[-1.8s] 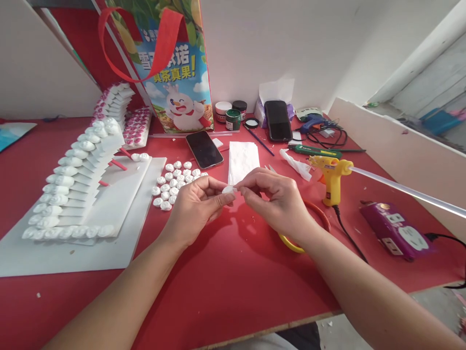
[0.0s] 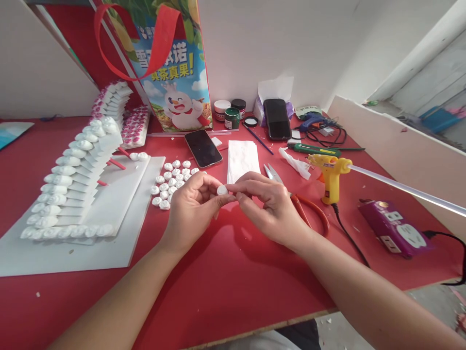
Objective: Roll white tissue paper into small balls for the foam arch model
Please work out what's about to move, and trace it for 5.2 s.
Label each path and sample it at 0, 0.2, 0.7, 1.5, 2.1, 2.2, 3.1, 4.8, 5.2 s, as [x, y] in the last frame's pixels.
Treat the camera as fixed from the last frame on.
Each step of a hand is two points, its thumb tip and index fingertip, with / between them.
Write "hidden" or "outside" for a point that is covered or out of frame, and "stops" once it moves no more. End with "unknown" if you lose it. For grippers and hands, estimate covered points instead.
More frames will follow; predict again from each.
small white tissue ball: [222, 191] [220, 190] [220, 189] [222, 188] [220, 185] [222, 186] [231, 185] stops
scissors with yellow and red handles: [294, 201] [294, 201] [294, 201] [294, 201] [294, 201] [294, 201] [294, 201] hidden [272, 228]
left hand: [241, 194]/[221, 193] [237, 192]/[219, 185] [231, 186]/[223, 185] [230, 182]/[216, 184] [227, 177]/[216, 190] [230, 180]/[218, 187] [216, 176]/[228, 177] [230, 187]/[226, 181] [240, 193]/[233, 187]
right hand: [241, 195]/[222, 197] [237, 198]/[219, 198] [253, 180]/[241, 194] [235, 203]/[221, 195] [235, 193]/[227, 186] [227, 197]/[229, 187] [232, 186]/[230, 192] unknown

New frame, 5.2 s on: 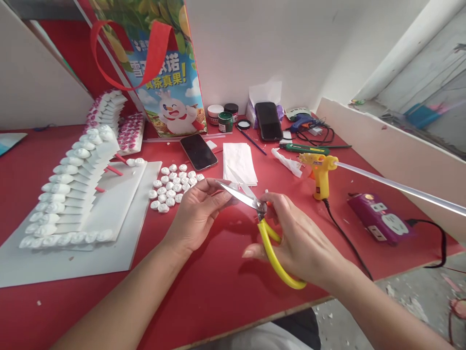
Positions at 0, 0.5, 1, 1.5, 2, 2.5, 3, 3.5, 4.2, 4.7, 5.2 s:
small white tissue ball: [226, 187] [229, 189] [238, 195] [232, 189] [224, 186] [227, 191] [226, 189] [228, 193] [228, 194] [228, 191] [227, 190]
scissors with yellow and red handles: [265, 222] [262, 219] [267, 223] [287, 197] [282, 194] stops
left hand: [235, 191]/[228, 186] [235, 192]/[232, 189] [242, 195]/[236, 191] [235, 193]/[233, 184] [226, 192]/[229, 176] [225, 192]/[231, 187] [229, 190]/[228, 189] [233, 194]/[228, 193] [232, 194]/[232, 198] [232, 194]/[229, 193] [232, 193]/[228, 188]
right hand: [239, 250]/[261, 208] [238, 236]/[258, 207] [252, 230]/[262, 213] [283, 202]/[291, 200] [229, 192]/[228, 181] [222, 192]/[224, 194] [232, 169]/[234, 188] [227, 187]/[234, 194] [221, 201]/[235, 200] [231, 176]/[231, 195] [230, 185]/[240, 192]

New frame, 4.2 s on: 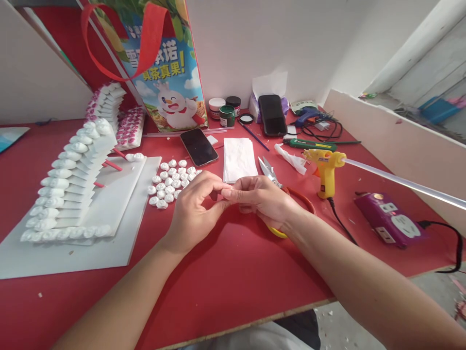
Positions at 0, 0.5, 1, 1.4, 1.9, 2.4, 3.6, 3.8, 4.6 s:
small white tissue ball: [226, 192] [227, 189] [225, 187] [224, 187] [212, 176] [163, 150] [195, 196] stops
left hand: [231, 191]/[231, 196] [232, 191]/[228, 190] [231, 191]/[227, 185] [227, 190]/[227, 184] [213, 177]/[211, 172] [174, 154]/[168, 148] [189, 171]/[183, 178] [194, 186]/[190, 192] [197, 199]/[198, 190]
right hand: [219, 199]/[234, 198] [229, 173]/[230, 192] [228, 182]/[239, 189] [227, 182]/[235, 190] [240, 161]/[235, 178] [236, 175]/[244, 183] [241, 179]/[241, 187] stops

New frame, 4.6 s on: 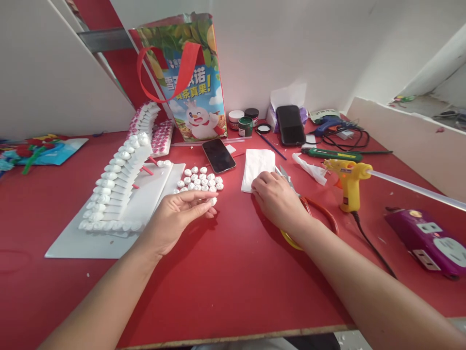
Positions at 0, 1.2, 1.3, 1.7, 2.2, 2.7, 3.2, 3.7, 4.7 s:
small white tissue ball: [213, 201] [190, 207] [190, 207] hidden hidden hidden hidden [187, 205] hidden
white tissue sheet: [258, 167] [258, 167] [258, 167] [258, 167] [256, 168] [242, 167] [256, 191] [246, 194] [251, 193]
left hand: [215, 204]/[217, 196] [188, 209]/[190, 204] [188, 209]/[189, 202] [215, 171]/[208, 180] [225, 185]/[209, 196] [209, 169]/[214, 170] [205, 165]/[215, 181] [227, 181]/[246, 188] [230, 188]/[231, 184]
right hand: [256, 188]/[255, 193] [258, 189]/[255, 194] [258, 189]/[256, 195] [260, 189]/[256, 195] [256, 190]/[255, 191] [274, 163]/[278, 167] [272, 176]/[278, 183] [245, 190]/[249, 201] [263, 187]/[257, 169]

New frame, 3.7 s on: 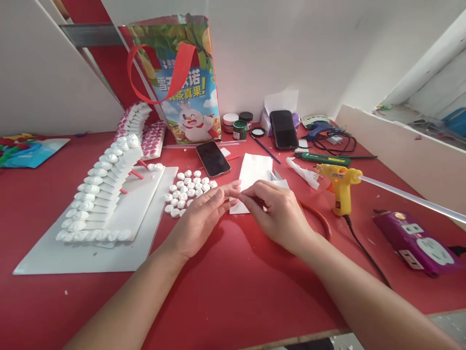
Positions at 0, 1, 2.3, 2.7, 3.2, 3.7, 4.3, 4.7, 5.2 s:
white tissue sheet: [244, 200] [247, 197] [255, 217] [254, 223] [258, 221] [257, 227] [257, 225] [255, 226] [254, 222]
left hand: [224, 186]/[243, 194] [226, 193]/[226, 189] [216, 195]/[225, 195] [214, 194]/[233, 195] [230, 199]/[226, 217] [235, 209]/[243, 209] [224, 207]/[238, 202] [231, 207]/[240, 202] [218, 207]/[231, 199]
right hand: [242, 195]/[245, 207] [258, 191]/[252, 173] [250, 194]/[243, 193] [252, 200]/[244, 205] [262, 195]/[256, 198] [239, 212]/[250, 215] [242, 207]/[250, 213] [239, 211]/[243, 208] [250, 207]/[242, 205]

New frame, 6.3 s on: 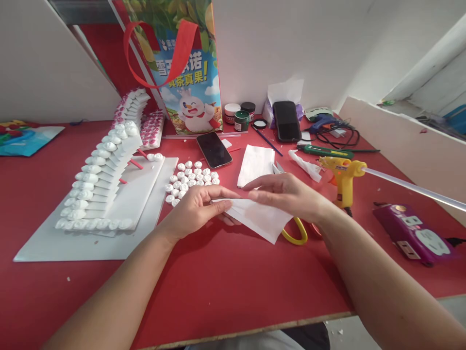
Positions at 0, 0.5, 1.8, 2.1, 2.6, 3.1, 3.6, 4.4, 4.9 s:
white tissue sheet: [258, 215] [250, 209] [261, 214] [267, 232] [274, 226] [269, 220] [273, 222] stops
left hand: [239, 202]/[243, 201] [233, 195]/[234, 192] [222, 191]/[222, 195] [242, 208]/[242, 213] [244, 207]/[247, 209] [245, 206]/[244, 206] [242, 205]/[243, 212] [241, 207]/[247, 210] [244, 210]/[241, 222]
right hand: [246, 195]/[243, 193] [248, 199]/[235, 198] [260, 211]/[249, 216] [239, 207]/[235, 220] [237, 207]/[248, 222] [236, 207]/[253, 219] [241, 207]/[248, 221] [243, 205]/[250, 219] [241, 213]/[251, 223]

